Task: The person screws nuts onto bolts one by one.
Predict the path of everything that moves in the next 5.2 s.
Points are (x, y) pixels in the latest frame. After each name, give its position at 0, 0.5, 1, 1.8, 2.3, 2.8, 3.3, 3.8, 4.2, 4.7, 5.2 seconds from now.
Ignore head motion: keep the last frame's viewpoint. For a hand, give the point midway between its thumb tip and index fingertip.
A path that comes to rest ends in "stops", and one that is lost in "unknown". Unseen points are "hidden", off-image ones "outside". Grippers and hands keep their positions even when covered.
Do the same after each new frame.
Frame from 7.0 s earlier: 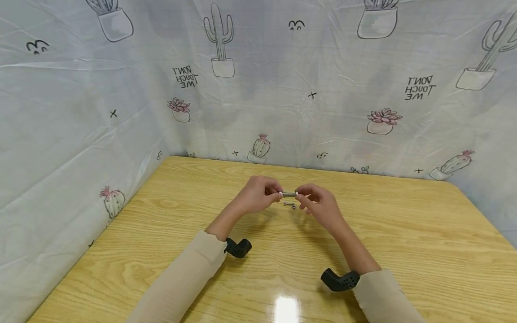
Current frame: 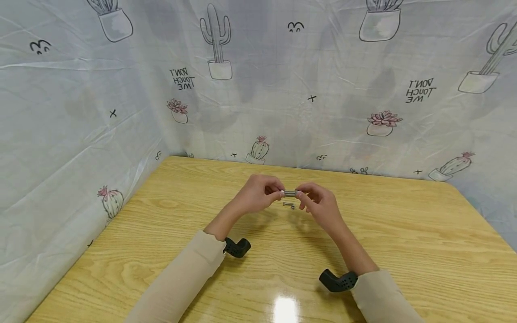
long silver bolt: (289, 192) (296, 193) (289, 191) (292, 198) (292, 197) (295, 198) (293, 193) (298, 198) stops
left hand: (282, 196) (287, 196) (282, 195) (285, 202) stops
right hand: (294, 193) (302, 195) (294, 191) (298, 197) (296, 198) (299, 197) (295, 194) (303, 201) (297, 195) (300, 204) (296, 196)

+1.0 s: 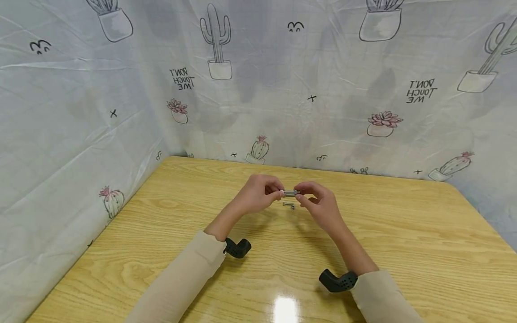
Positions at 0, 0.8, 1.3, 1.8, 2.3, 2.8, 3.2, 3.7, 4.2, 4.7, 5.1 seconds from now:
long silver bolt: (289, 192) (292, 199) (292, 198) (295, 199) (293, 193) (298, 198) (294, 196) (297, 200) (294, 198) (297, 197) (299, 199)
silver hex nut: (296, 192) (299, 199) (297, 197) (301, 197) (298, 194) (304, 198) (300, 196) (302, 200) (299, 198) (301, 197) (305, 199)
left hand: (281, 195) (285, 203) (285, 202) (286, 202) (286, 198) (290, 201) (287, 200) (289, 204) stops
right hand: (294, 192) (297, 197) (296, 199) (299, 197) (295, 195) (303, 202) (297, 196) (300, 204) (296, 196) (298, 200) (302, 198)

